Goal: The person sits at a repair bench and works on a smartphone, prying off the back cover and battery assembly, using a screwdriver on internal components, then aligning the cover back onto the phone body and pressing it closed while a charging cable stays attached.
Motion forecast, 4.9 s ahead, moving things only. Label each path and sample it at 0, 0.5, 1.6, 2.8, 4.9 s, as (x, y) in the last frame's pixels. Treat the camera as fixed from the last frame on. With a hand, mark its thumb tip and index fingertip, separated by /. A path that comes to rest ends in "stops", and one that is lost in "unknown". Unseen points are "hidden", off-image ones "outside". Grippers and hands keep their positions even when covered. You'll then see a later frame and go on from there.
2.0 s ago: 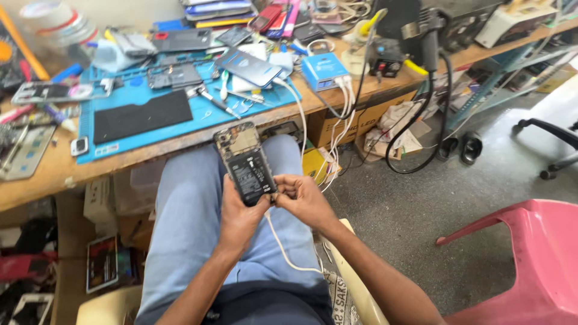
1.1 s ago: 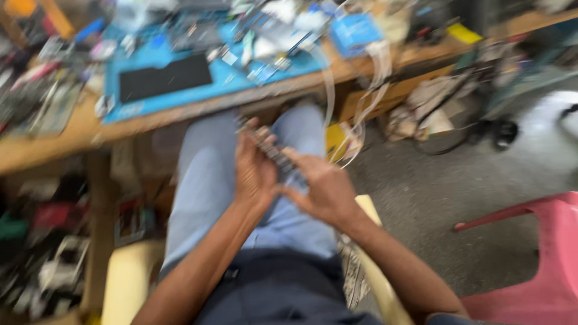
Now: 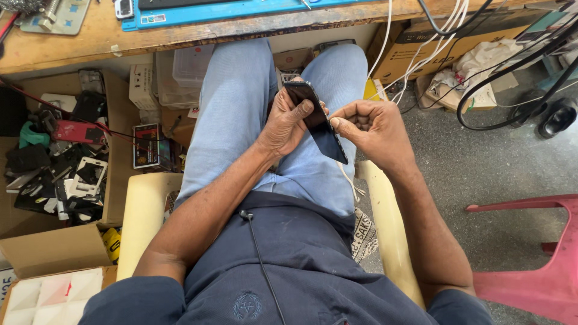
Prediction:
opened smartphone with exposed internals: (318, 122) (317, 122) (277, 130) (277, 130) (293, 140)
white charging cable: (352, 185) (351, 185) hidden hidden (344, 201)
left hand: (311, 100)/(310, 91) (311, 103)/(309, 92) (241, 69)/(278, 100) (246, 69)/(278, 103) (265, 74)/(289, 110)
right hand: (335, 123)/(332, 120) (334, 125)/(331, 121) (271, 181)/(286, 129) (261, 180)/(276, 123) unknown

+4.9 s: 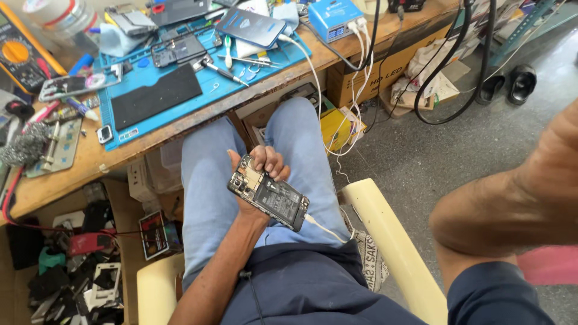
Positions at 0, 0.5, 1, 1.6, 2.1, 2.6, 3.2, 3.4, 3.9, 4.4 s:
opened smartphone with exposed internals: (268, 193) (268, 191) (269, 189) (277, 153) (286, 166) (288, 168) (289, 170) (285, 165) (288, 172) (288, 173)
white charging cable: (331, 233) (327, 227) (313, 217) (326, 213) (336, 210) stops
left hand: (227, 148)/(256, 170) (227, 144)/(254, 166) (229, 145)/(256, 166) (241, 141)/(252, 136) (268, 152)/(263, 145) (273, 152)/(267, 148) (275, 153)/(270, 148) (273, 151)/(271, 145) (271, 153)/(268, 150) (271, 155)/(268, 153)

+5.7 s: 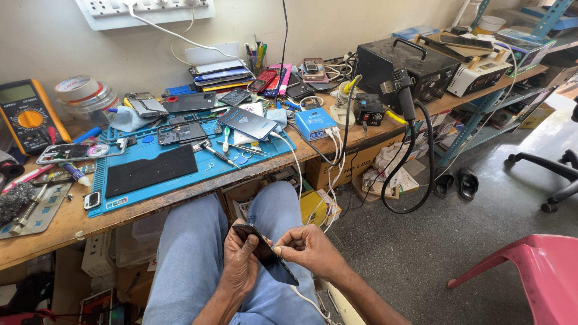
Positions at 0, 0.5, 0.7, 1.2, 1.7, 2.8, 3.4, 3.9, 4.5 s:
opened smartphone with exposed internals: (266, 255) (264, 256) (264, 255) (266, 255) (266, 255) (252, 226) (102, 212) (218, 244) (227, 262)
white charging cable: (315, 305) (314, 307) (314, 307) (315, 305) (315, 306) (302, 277) hidden hidden (293, 299)
left hand: (254, 236)/(248, 233) (252, 237)/(246, 233) (253, 236)/(248, 234) (254, 235)/(247, 234) (254, 235)/(251, 230) (252, 233)/(252, 218) (115, 221)/(110, 204) (192, 244)/(214, 229) (189, 250)/(233, 226)
right hand: (277, 251)/(276, 252) (276, 251)/(274, 252) (276, 251)/(275, 251) (277, 251)/(275, 252) (277, 249)/(277, 251) (280, 242)/(280, 228) (264, 253)/(261, 258) (244, 273)/(242, 245) (246, 243)/(238, 226)

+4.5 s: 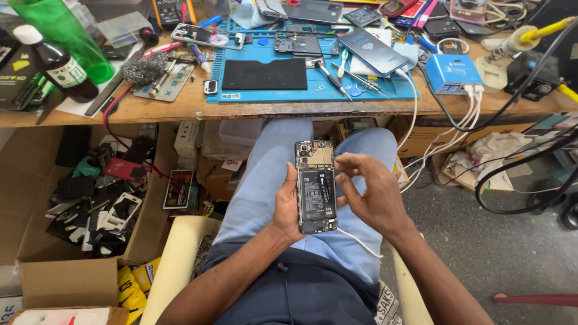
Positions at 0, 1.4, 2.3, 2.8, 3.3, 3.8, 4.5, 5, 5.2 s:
opened smartphone with exposed internals: (316, 186) (320, 190) (273, 152) (220, 93) (239, 84) (266, 97) (267, 110) (274, 91) (276, 79)
black phone battery: (363, 17) (363, 17) (363, 17) (363, 17) (363, 17) (363, 17) (358, 15) (362, 4) (377, 5)
smartphone with printed screen protector: (373, 51) (373, 51) (373, 51) (373, 51) (366, 40) (363, 33) (355, 19) stops
left hand: (287, 162)/(331, 155) (294, 166)/(332, 165) (246, 129)/(278, 111) (209, 77)/(219, 64) (226, 64)/(242, 67) (251, 85)/(262, 81) (260, 101)/(269, 93) (253, 72)/(276, 64) (247, 60)/(281, 56)
right hand: (341, 176)/(341, 157) (328, 180)/(335, 167) (348, 115)/(346, 106) (333, 42)/(330, 34) (376, 26)/(380, 17) (356, 57)/(371, 23) (346, 19)/outside (341, 2)/outside outside

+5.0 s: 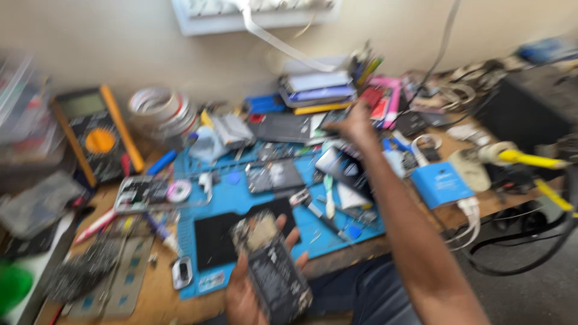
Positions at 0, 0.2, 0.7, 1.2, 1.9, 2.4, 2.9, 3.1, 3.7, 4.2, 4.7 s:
opened smartphone with exposed internals: (272, 267) (273, 258) (278, 251) (280, 250) (281, 253) (285, 249) (290, 254) (291, 256) (287, 248) (289, 252) (253, 248)
black phone battery: (336, 119) (351, 118) (301, 247) (296, 252) (339, 226) (322, 225) (342, 220) (343, 224) (318, 225) (325, 232) (346, 228)
left hand: (241, 253)/(263, 221) (232, 244)/(270, 216) (264, 244)/(278, 218) (281, 247)/(276, 216) (278, 247)/(280, 219) (285, 241)/(283, 221) (297, 238)/(294, 227) (302, 237)/(297, 226) (287, 237)/(285, 224) (292, 237)/(288, 226) (223, 235)/(230, 214)
right hand: (314, 121)/(353, 89) (352, 115)/(369, 87) (316, 242)/(307, 224) (289, 281)/(298, 217) (335, 232)/(334, 209) (319, 240)/(301, 220) (336, 226)/(334, 196) (334, 231)/(334, 200) (308, 243)/(299, 214) (310, 253)/(306, 221) (339, 221)/(339, 200)

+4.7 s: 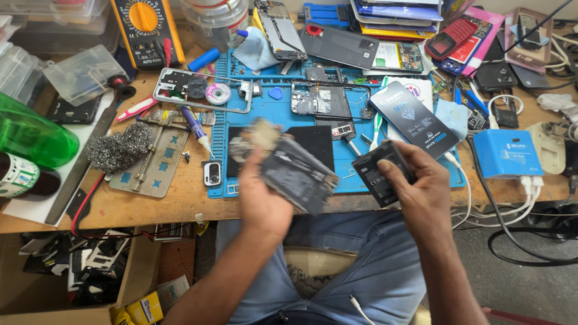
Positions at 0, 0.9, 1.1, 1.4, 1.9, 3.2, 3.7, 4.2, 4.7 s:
opened smartphone with exposed internals: (284, 168) (286, 160) (287, 157) (288, 164) stops
black phone battery: (384, 172) (350, 153) (336, 147) (319, 145) (306, 147) (307, 155) (308, 152) (310, 145) (302, 123)
left hand: (256, 147)/(266, 129) (268, 170)/(261, 116) (266, 171)/(263, 120) (265, 160)/(265, 127) (279, 129)/(276, 125) (282, 131)/(286, 135) (286, 142)/(289, 141) (280, 142)/(283, 136) (249, 151)/(259, 142)
right hand: (379, 163)/(385, 142) (341, 168)/(338, 134) (329, 149)/(323, 126) (310, 145)/(305, 127) (303, 152)/(297, 133) (300, 157)/(294, 139) (300, 154)/(295, 136) (301, 154)/(296, 134) (302, 150)/(284, 137)

